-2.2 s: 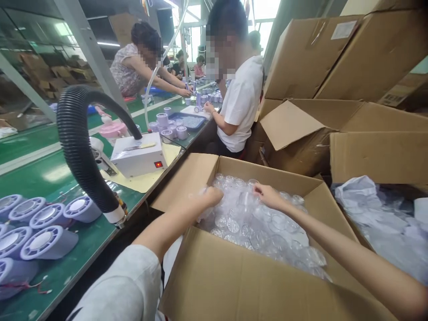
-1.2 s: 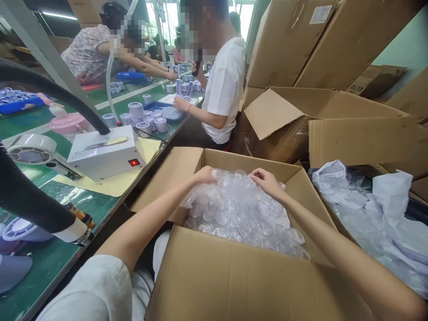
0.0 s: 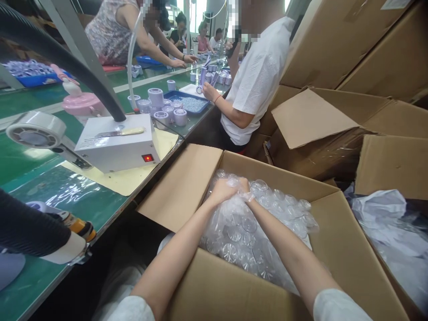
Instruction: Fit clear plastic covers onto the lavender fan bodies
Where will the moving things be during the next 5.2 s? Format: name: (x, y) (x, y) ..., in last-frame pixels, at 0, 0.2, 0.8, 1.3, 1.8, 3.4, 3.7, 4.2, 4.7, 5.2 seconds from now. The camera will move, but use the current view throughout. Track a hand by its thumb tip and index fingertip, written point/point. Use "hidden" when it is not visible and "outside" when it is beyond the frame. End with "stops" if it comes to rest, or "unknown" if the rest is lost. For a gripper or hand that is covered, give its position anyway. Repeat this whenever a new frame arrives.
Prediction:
bunch of clear plastic bags: (231, 205) (226, 202) (223, 202) (224, 200) (229, 194) (233, 183) (228, 182) (230, 183) (239, 189) (236, 187)
left hand: (239, 186)/(236, 189) (233, 190)/(230, 191) (223, 193)/(227, 191) (225, 184)/(226, 176) (227, 181)/(231, 182) (234, 164)/(232, 163) (228, 164)/(229, 162) (239, 172)/(236, 167) (239, 188)/(241, 177) (238, 181)/(238, 178)
right hand: (228, 181)/(229, 180) (228, 176)/(229, 173) (217, 173)/(218, 171) (218, 170)/(219, 168) (237, 173)/(234, 169) (236, 188)/(236, 180) (253, 181)/(255, 175) (237, 183)/(238, 181) unknown

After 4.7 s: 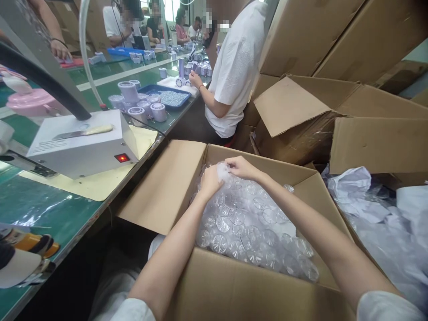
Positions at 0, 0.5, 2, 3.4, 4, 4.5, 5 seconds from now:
bunch of clear plastic bags: (224, 182) (221, 180) (230, 187) (231, 184) (249, 195) (244, 192) (239, 190)
left hand: (224, 181)/(226, 171) (222, 174)/(223, 172) (230, 184)/(233, 179) (234, 179)/(233, 177) (248, 191)/(248, 183) unknown

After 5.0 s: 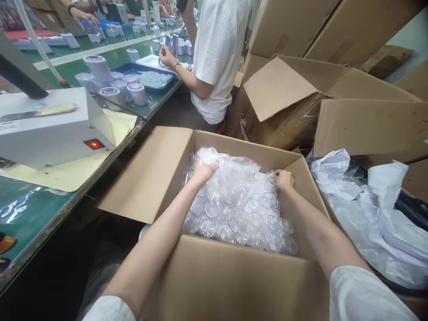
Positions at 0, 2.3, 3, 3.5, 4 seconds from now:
bunch of clear plastic bags: (224, 175) (208, 178) (208, 186) (215, 200) (209, 183)
left hand: (221, 162)/(214, 157) (207, 158)/(205, 160) (208, 174)/(207, 170) (218, 193)/(219, 189) (205, 164)/(205, 164)
right hand: (271, 175)/(274, 174) (206, 233)/(204, 224) (211, 213)/(212, 210) (219, 180)/(219, 180) (219, 225)/(221, 222)

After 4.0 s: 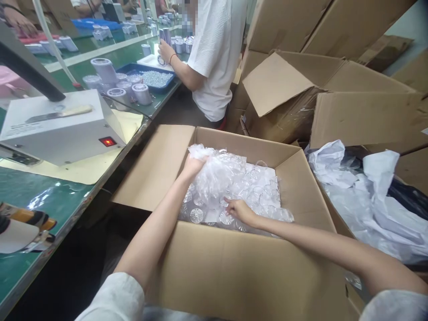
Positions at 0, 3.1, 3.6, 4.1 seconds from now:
bunch of clear plastic bags: (214, 175) (208, 192) (213, 173) (200, 204)
left hand: (210, 158)/(210, 157) (208, 175)/(210, 171) (216, 152)/(214, 150) (214, 187)/(213, 181)
right hand: (224, 214)/(225, 211) (213, 163)/(212, 164) unknown

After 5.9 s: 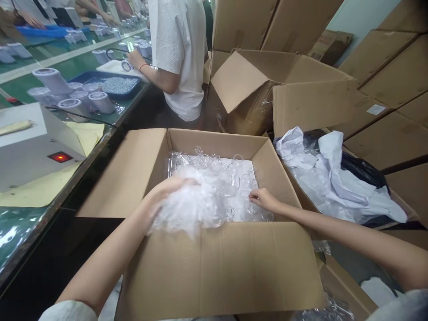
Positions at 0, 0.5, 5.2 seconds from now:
bunch of clear plastic bags: (187, 202) (198, 207) hidden
left hand: (199, 182)/(196, 182) (215, 192)/(216, 185) unknown
right hand: (246, 199)/(248, 200) (245, 191)/(247, 191) unknown

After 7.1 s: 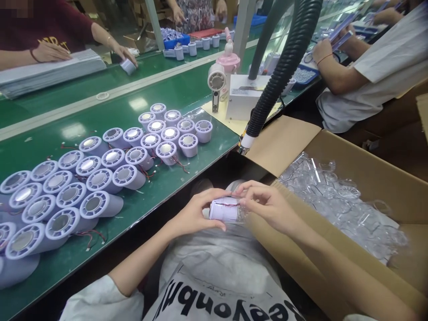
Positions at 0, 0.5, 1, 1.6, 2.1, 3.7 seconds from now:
lavender fan body: (224, 210) (224, 209) (228, 213) (228, 217) (222, 215) (75, 121)
clear plastic cover: (242, 209) (236, 210) (238, 213) (238, 217) (233, 215) (80, 125)
left hand: (228, 231)/(231, 194) (225, 229)/(228, 189) (225, 239)/(230, 194) (224, 245)/(231, 197) (222, 237)/(225, 197) (134, 118)/(138, 116)
right hand: (238, 198)/(246, 211) (240, 226)/(232, 202) (243, 225)/(236, 200) (243, 200)/(241, 213) (248, 215)/(225, 196) unknown

